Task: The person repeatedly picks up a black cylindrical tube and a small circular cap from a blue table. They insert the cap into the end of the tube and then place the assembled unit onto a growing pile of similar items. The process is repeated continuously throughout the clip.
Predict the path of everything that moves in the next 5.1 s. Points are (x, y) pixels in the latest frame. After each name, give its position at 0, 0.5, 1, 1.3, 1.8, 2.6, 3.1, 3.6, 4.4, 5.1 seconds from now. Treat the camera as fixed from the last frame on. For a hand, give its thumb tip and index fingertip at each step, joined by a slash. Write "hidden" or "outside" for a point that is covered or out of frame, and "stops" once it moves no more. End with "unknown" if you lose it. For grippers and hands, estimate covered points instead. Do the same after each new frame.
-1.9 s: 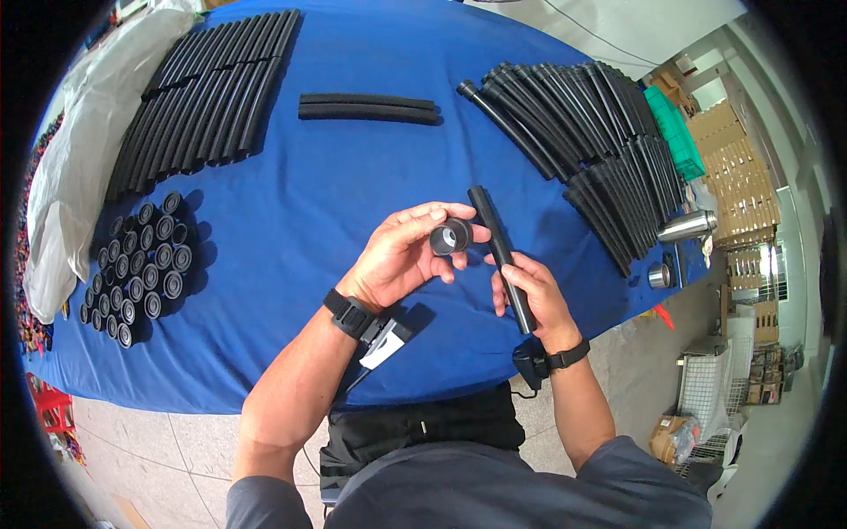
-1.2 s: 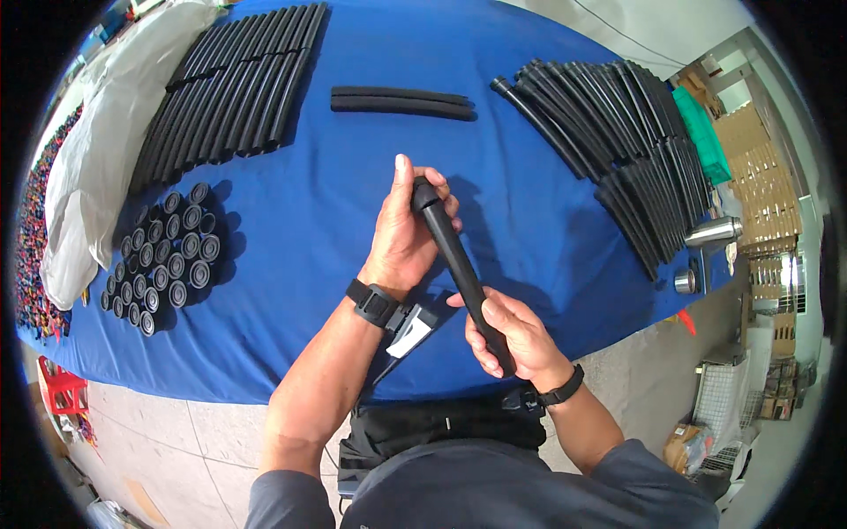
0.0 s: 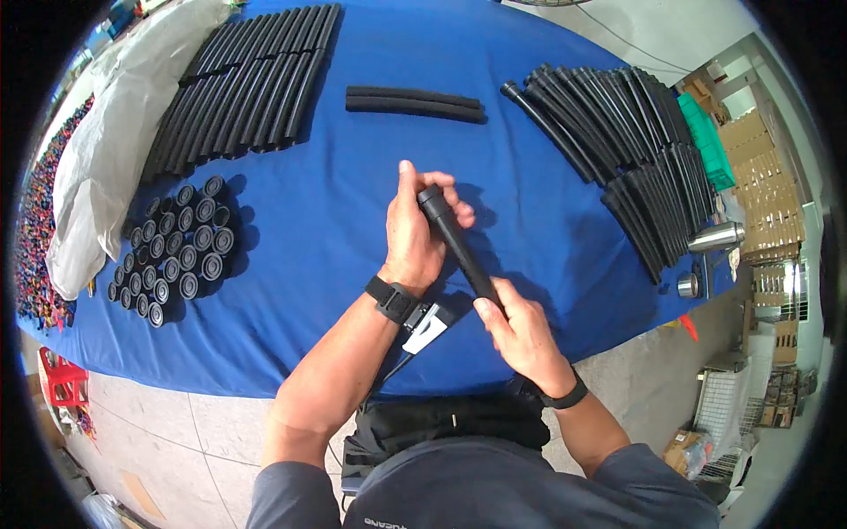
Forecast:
black cylindrical tube: (476, 274) (467, 276) (459, 274) (453, 272) (481, 281) (487, 262) (494, 260) stops
small black circular cap: (430, 198) (409, 199) (403, 214) (402, 205) (431, 211) hidden hidden hidden hidden hidden
left hand: (400, 159)/(448, 179) (383, 158)/(421, 183) (380, 158)/(408, 188) (383, 160)/(409, 191) (438, 165)/(443, 194) (459, 175)/(457, 205) (467, 175)/(463, 203) (463, 173)/(459, 198) stops
right hand: (479, 303)/(484, 288) (479, 324)/(490, 271) (471, 327)/(488, 273) (469, 328)/(484, 274) (504, 325)/(474, 297) (505, 308)/(510, 273) (513, 309)/(519, 274) (526, 300)/(526, 290) (517, 313)/(520, 299) (518, 301)/(520, 289)

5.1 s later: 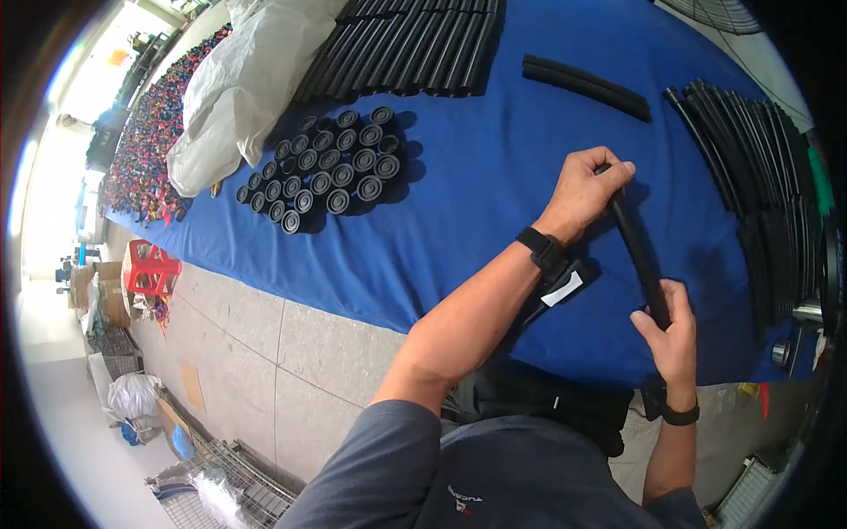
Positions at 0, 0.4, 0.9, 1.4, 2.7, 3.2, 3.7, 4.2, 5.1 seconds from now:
black cylindrical tube: (641, 251) (643, 250) (638, 272) (650, 251) (764, 270) hidden hidden hidden hidden
black cylindrical tube: (589, 90) (589, 90) (589, 90) (589, 90) (589, 90) (589, 90) (589, 90) (592, 137) (657, 209)
left hand: (632, 165)/(623, 181) (634, 166)/(625, 180) (633, 171)/(626, 185) (634, 210)/(627, 186) unknown
right hand: (648, 303)/(652, 292) (651, 305)/(657, 294) (654, 302)/(635, 312) (648, 278)/(664, 260) (760, 271)/(771, 261) (734, 223)/(725, 214) (697, 189)/(686, 185) (712, 192)/(702, 187) (657, 223)/(639, 210)

